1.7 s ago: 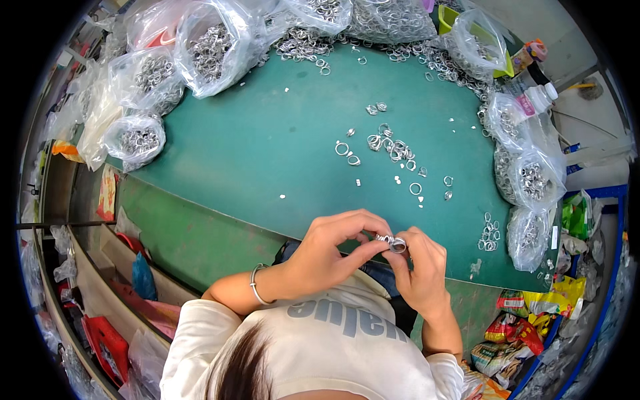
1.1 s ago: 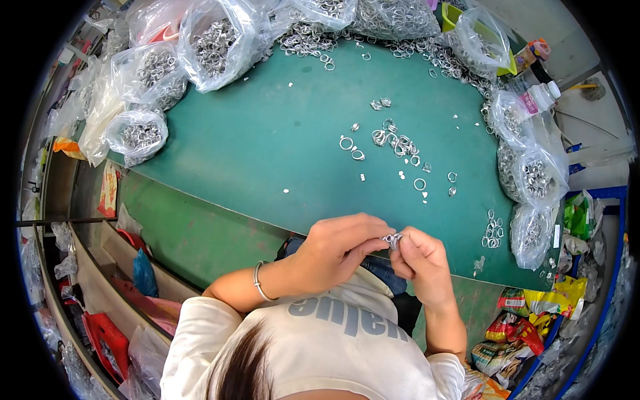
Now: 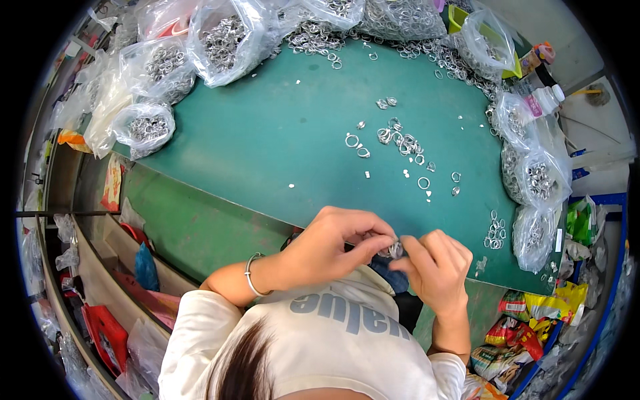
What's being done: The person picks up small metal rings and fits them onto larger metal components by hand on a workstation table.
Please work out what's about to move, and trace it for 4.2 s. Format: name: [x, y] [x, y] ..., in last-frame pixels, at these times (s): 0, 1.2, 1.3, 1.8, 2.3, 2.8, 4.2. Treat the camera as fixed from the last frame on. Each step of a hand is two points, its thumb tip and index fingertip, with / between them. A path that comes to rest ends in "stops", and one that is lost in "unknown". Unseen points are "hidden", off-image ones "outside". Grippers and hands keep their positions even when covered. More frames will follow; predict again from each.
linked silver rings: [392, 249] [405, 242] [403, 245] [393, 226] [389, 225] [367, 125] hidden
linked silver rings: hidden hidden hidden hidden hidden [415, 150] [415, 186]
left hand: [384, 240]/[390, 239] [396, 249]/[401, 238] [397, 247]/[401, 237] [387, 220]/[391, 218] [382, 227]/[386, 218] [368, 133]/[373, 116] [403, 190]/[420, 168]
right hand: [389, 255]/[408, 242] [418, 238]/[419, 253] [416, 239]/[417, 255] [400, 225]/[404, 243] [393, 227]/[403, 240] [422, 159]/[427, 158] [413, 192]/[421, 192]

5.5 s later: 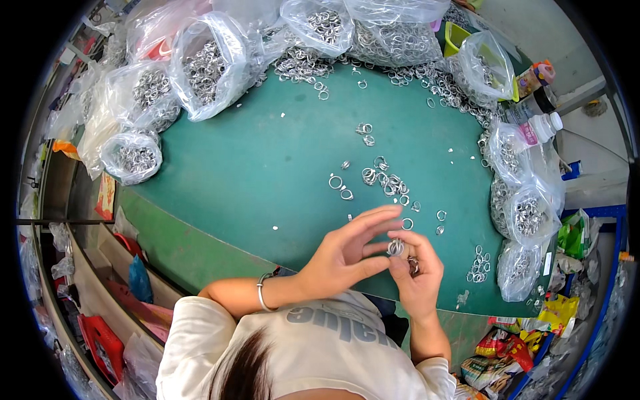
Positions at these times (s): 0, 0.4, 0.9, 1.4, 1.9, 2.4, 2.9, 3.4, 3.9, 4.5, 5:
linked silver rings: [396, 247] [381, 269] [378, 261] [386, 252] [365, 130] hidden hidden hidden hidden hidden hidden
linked silver rings: hidden hidden hidden hidden [390, 184] [402, 201] [401, 226] [397, 228] hidden hidden hidden
linked silver rings: hidden hidden hidden hidden hidden hidden [405, 188] [405, 188] [405, 188] [410, 207] [398, 218]
left hand: [388, 253]/[397, 222] [376, 268]/[387, 261] [369, 263]/[381, 251] [366, 257]/[383, 244] [353, 136]/[366, 130] [396, 208]/[400, 195] [388, 230]/[396, 220] [382, 228]/[391, 217] [378, 193]/[392, 176] [398, 219]/[418, 200] [397, 227]/[408, 206]
right hand: [386, 257]/[388, 233] [371, 275]/[376, 249] [362, 278]/[377, 254] [376, 255]/[378, 252] [394, 181]/[399, 177] [408, 199]/[404, 202] [396, 232]/[399, 213] [393, 236]/[398, 214] [408, 199]/[412, 179] [411, 213]/[409, 201] [410, 220]/[409, 219]

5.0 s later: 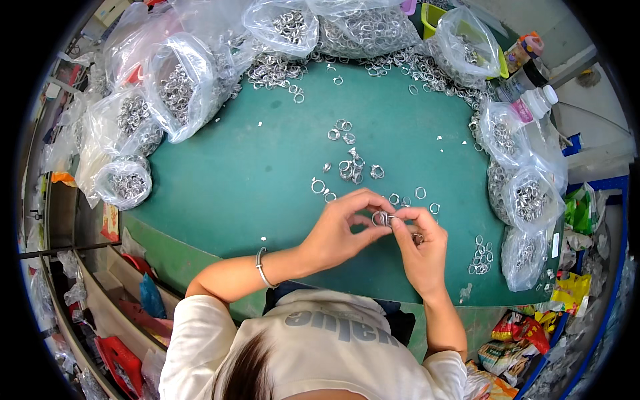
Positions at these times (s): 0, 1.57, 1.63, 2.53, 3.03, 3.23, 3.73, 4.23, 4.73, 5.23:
linked silver rings: [383, 219] [384, 241] [382, 242] [379, 242] [374, 249] [374, 249] [386, 245] [389, 229] [415, 173] [408, 171]
linked silver rings: [377, 172] [377, 172] [377, 172] [377, 172] [377, 172] [377, 172] [377, 172] [377, 172] [380, 175] [388, 219]
left hand: [384, 228]/[394, 205] [374, 245]/[383, 225] [372, 242]/[383, 228] [372, 249]/[375, 235] [371, 256]/[385, 237] [371, 258]/[383, 237] [379, 255]/[384, 243] [383, 240]/[396, 224] [373, 183]/[380, 166] [379, 226]/[386, 207]
right hand: [397, 219]/[397, 217] [385, 244]/[387, 235] [385, 244]/[387, 234] [384, 249]/[393, 238] [382, 251]/[385, 245] [382, 253]/[386, 248] [388, 244]/[390, 244] [393, 233]/[393, 235] [419, 181]/[424, 179] [389, 222]/[388, 209]

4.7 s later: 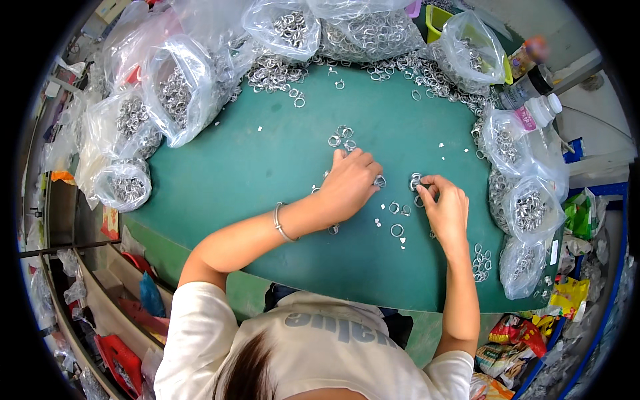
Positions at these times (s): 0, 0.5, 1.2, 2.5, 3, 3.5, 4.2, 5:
linked silver rings: [380, 182] [386, 229] [381, 266] [383, 281] [377, 283] [382, 277] [380, 272] [346, 152]
left hand: [373, 190]/[380, 173] [377, 236]/[385, 218] [375, 264]/[376, 263] [374, 282]/[377, 276] [366, 283]/[366, 274] [365, 282]/[373, 274] [368, 277]/[372, 266] [343, 161]/[345, 151]
right hand: [419, 189]/[424, 187] [388, 231]/[387, 218] [374, 266]/[378, 242] [375, 283]/[378, 264] [372, 283]/[376, 265] [377, 284]/[379, 262] [377, 277]/[381, 257] [361, 193]/[370, 170]

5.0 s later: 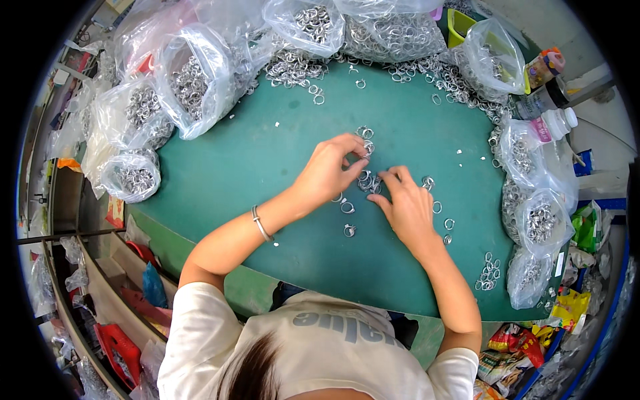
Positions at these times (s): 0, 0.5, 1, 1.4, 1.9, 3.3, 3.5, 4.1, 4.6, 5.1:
linked silver rings: [364, 153] [350, 156] stops
linked silver rings: [374, 183] [403, 201] [390, 231] [391, 241] [387, 251] [354, 227] [353, 229] hidden hidden hidden
linked silver rings: hidden [363, 180] [363, 180] [363, 180] [363, 180] [363, 180] [363, 180] [386, 214] [387, 226] [387, 233]
left hand: [360, 162]/[363, 152] [344, 165]/[349, 149] [382, 236]/[392, 222] [377, 240]/[386, 236] [373, 254]/[378, 244] [350, 228]/[358, 217] [348, 209]/[355, 194] [379, 231]/[386, 210] [373, 232]/[386, 212] [374, 226]/[381, 213]
right hand: [376, 195]/[387, 172] [403, 208]/[392, 193] [393, 240]/[395, 223] [388, 246]/[397, 235] [381, 259]/[393, 242] [396, 227]/[400, 215] [375, 196]/[381, 183] [390, 213]/[390, 204] [394, 226]/[395, 225] [395, 231]/[391, 234]

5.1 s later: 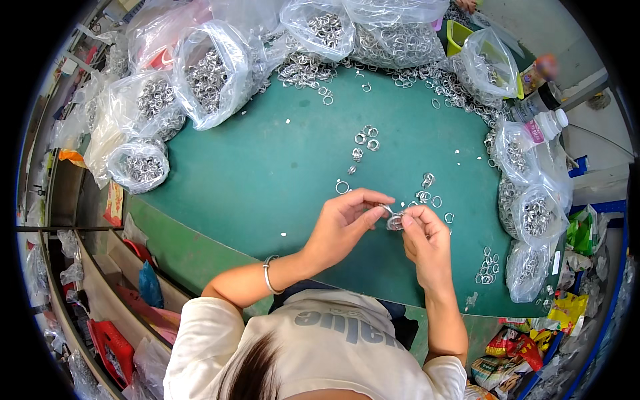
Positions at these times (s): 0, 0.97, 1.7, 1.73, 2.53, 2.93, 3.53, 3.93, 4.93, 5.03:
linked silver rings: [394, 219] [391, 224] [387, 233] [387, 233] [386, 250] [394, 250] [390, 230] [396, 233] [391, 271] [386, 281]
left hand: [382, 214]/[388, 202] [378, 226]/[386, 205] [371, 239]/[379, 226] [370, 239]/[377, 227] [376, 263]/[385, 251] [381, 243]/[387, 239] [382, 224]/[389, 221] [382, 241]/[386, 233] [388, 264]/[389, 256] [388, 267]/[389, 261]
right hand: [401, 220]/[397, 222] [392, 228]/[395, 223] [389, 242]/[390, 237] [390, 241]/[391, 236] [393, 256]/[385, 252] [394, 255]/[393, 253] [396, 231]/[406, 215] [399, 238]/[399, 230] [405, 272]/[401, 271] [400, 278]/[400, 281]

